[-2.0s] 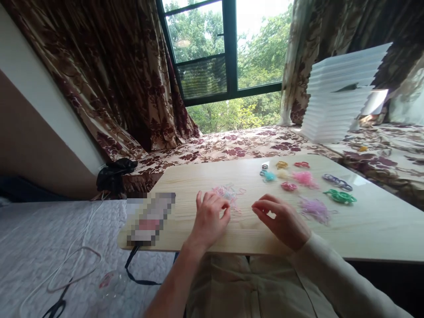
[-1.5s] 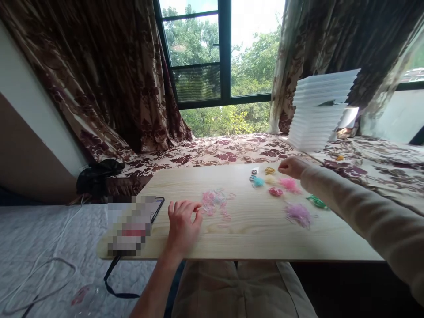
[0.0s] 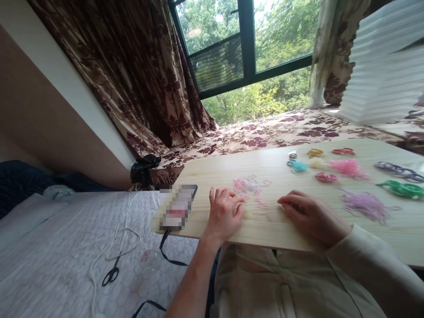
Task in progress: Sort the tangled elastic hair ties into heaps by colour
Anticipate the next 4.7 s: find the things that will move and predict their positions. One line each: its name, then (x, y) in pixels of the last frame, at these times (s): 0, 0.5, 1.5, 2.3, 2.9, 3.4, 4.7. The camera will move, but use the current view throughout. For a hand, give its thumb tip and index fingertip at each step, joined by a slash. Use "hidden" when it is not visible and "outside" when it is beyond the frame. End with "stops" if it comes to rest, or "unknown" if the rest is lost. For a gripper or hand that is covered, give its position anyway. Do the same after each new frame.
thin pink hair tie: hidden hidden (248, 202) (280, 205) (379, 173) (385, 170) hidden
left hand: (239, 204)/(245, 202) (237, 205)/(242, 203) (246, 202)/(248, 206) (258, 201)/(260, 204) (242, 201)/(246, 201) (240, 201)/(244, 201) (229, 197)/(232, 197)
right hand: (283, 203)/(278, 206) (282, 203)/(277, 205) (283, 201)/(278, 204) (283, 202)/(280, 209) (379, 171)/(379, 175) (386, 172)/(384, 173) (283, 209)/(280, 212)

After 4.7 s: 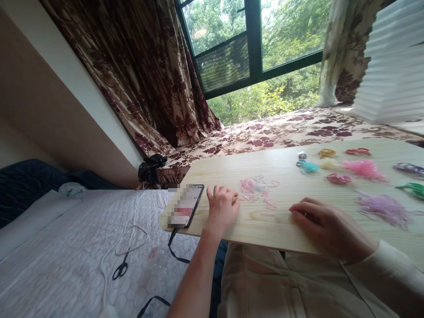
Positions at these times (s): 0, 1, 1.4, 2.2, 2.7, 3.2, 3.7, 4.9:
thin pink hair tie: (270, 206) (270, 213) (285, 216) (377, 174) hidden hidden hidden hidden
thin lilac-pink hair tie: hidden hidden hidden hidden (271, 205) (272, 209) (272, 209) (323, 207)
left hand: (236, 198)/(239, 198) (266, 212)/(266, 218) (278, 213)/(279, 218) (255, 204)/(261, 202) (260, 207)/(271, 205) (261, 211)/(269, 208) (263, 211)/(268, 212) (257, 203)/(262, 205)
right hand: (293, 211)/(290, 214) (293, 212)/(288, 216) (290, 215)/(287, 218) (379, 170)/(381, 176) (328, 213)/(320, 213) (288, 208)/(277, 209) (290, 210)/(277, 211) (329, 204)/(326, 211)

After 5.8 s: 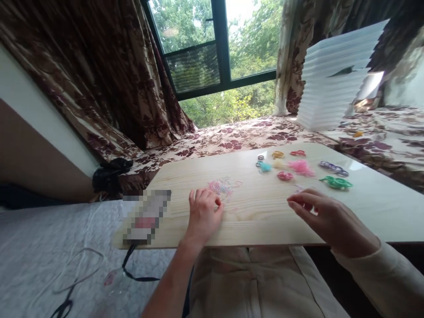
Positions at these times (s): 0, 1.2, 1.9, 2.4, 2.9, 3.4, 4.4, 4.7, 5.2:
thin purple hair tie: hidden hidden (244, 204) (258, 207) (317, 191) (329, 193) hidden hidden hidden
left hand: (217, 203)/(219, 206) (226, 197)/(229, 202) (239, 207)/(245, 207) (231, 204)/(238, 203) (212, 203)/(217, 204) (211, 204)/(215, 206) (207, 205)/(211, 206) (207, 209)/(213, 209) (214, 212)/(222, 208)
right hand: (291, 200)/(288, 203) (266, 205)/(261, 208) (254, 207)/(248, 204) (261, 205)/(257, 212) (320, 190)/(318, 193) (343, 192)/(328, 188) (302, 183)/(293, 181) (288, 205)/(278, 198) (240, 206)/(230, 209)

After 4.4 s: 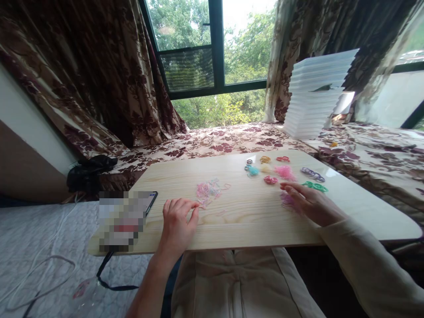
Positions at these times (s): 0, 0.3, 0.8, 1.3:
thin pale pink hair tie: hidden hidden (214, 211) (224, 212)
left hand: (196, 206)/(200, 208) (196, 210)/(202, 210) (203, 214)/(211, 210) (208, 216)/(214, 215)
right hand: (287, 186)/(279, 184) (274, 207)/(265, 200) (229, 208)/(219, 211) (229, 208)/(226, 208)

